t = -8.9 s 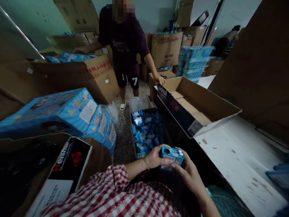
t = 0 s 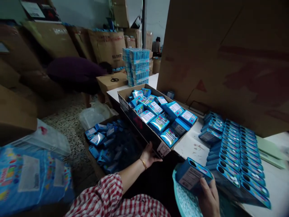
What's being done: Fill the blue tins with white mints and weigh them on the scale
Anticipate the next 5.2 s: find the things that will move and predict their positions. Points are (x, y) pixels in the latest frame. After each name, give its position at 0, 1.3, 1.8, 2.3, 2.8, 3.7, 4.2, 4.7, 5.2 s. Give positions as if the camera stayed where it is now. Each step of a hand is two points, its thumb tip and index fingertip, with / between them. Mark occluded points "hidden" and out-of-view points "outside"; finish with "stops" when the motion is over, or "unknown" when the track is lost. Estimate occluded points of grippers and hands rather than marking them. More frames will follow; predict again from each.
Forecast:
black printed cardboard box: (156, 118) (157, 110) stops
blue mint tin: (193, 176) (174, 182) (178, 176) (171, 168) (187, 180) (180, 175) (179, 172) (186, 179) (192, 186)
narrow metal scoop: hidden (195, 202) (203, 208) (182, 188) (210, 200) (201, 196) (197, 195) (207, 196) (220, 206)
left hand: (151, 140)/(156, 142) (176, 190)/(174, 177) (178, 182)/(177, 171) (171, 174)/(168, 167) (185, 185)/(186, 176) (180, 180)/(179, 170) (178, 177)/(178, 168) (183, 182)/(188, 176) (190, 190)/(192, 182)
right hand: (201, 177)/(201, 165) (204, 215)/(201, 215) outside (190, 197)/(186, 194) (225, 215)/(217, 208) unknown

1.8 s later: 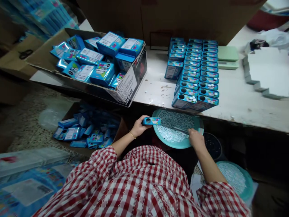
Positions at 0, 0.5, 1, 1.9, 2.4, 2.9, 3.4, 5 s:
blue mint tin: (151, 122) (145, 120) (162, 121) (154, 120) (154, 118) (161, 120) (165, 122) hidden
narrow metal scoop: (181, 130) (165, 126) (180, 124) (175, 125) (174, 125) (176, 123) (183, 125) hidden
left hand: (152, 126)/(150, 119) (146, 124)/(143, 119) (161, 124)/(161, 118) (155, 123)/(153, 117) (154, 122)/(153, 115) (159, 123)/(162, 117) (165, 125)/(165, 120) (114, 41)/(104, 34)
right hand: (191, 133)/(188, 133) (171, 128)/(169, 128) (190, 127)/(185, 126) unknown

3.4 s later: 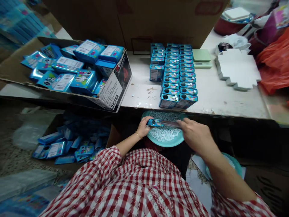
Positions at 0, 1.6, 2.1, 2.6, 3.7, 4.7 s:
blue mint tin: (89, 51) (92, 49) (102, 105) (142, 125) (153, 123) (150, 118)
left hand: (154, 126)/(154, 121) (93, 48)/(82, 42) (103, 115)/(103, 102) (143, 127)/(142, 122) (152, 127)/(154, 121) (150, 122)/(147, 116)

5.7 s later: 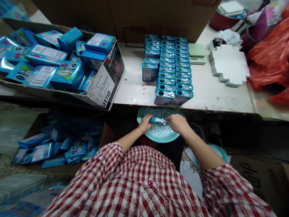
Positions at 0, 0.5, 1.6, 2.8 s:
blue mint tin: (154, 121) (147, 117) (150, 119) (147, 115)
left hand: (152, 123)/(155, 117) (145, 122)/(143, 116) (148, 122)/(151, 116) (144, 120)/(144, 114)
right hand: (169, 121)/(167, 122) (166, 127)/(163, 124) (167, 121)/(164, 122) (170, 128)/(167, 127)

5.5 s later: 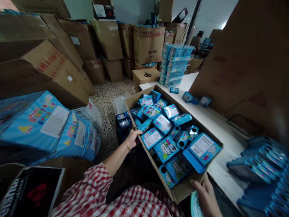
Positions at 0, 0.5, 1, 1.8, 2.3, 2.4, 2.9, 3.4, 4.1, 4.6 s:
black printed cardboard box: (171, 139) (131, 138) (126, 128) stops
blue mint tin: (174, 90) (174, 90) (174, 90) (178, 90) (187, 104) (188, 105) (195, 130) stops
blue mint tin: (187, 97) (187, 97) (187, 97) (187, 97) (190, 134) (189, 148) (189, 148) (189, 148) (189, 148) (193, 139)
blue mint tin: (194, 101) (194, 101) (194, 101) (194, 101) (194, 101) (199, 102) (207, 124) stops
blue mint tin: (205, 101) (205, 101) (205, 101) (207, 97) (206, 104) (206, 104) (225, 133) (232, 138) (228, 118) (228, 118)
left hand: (143, 132)/(142, 129) (116, 148)/(114, 146) (132, 131)/(123, 123) (182, 89)/(177, 87) (196, 97)/(194, 95) (200, 102)/(199, 99) (208, 123)/(205, 118) (188, 130)/(184, 122) (187, 129)/(185, 122) (204, 153)/(209, 143)

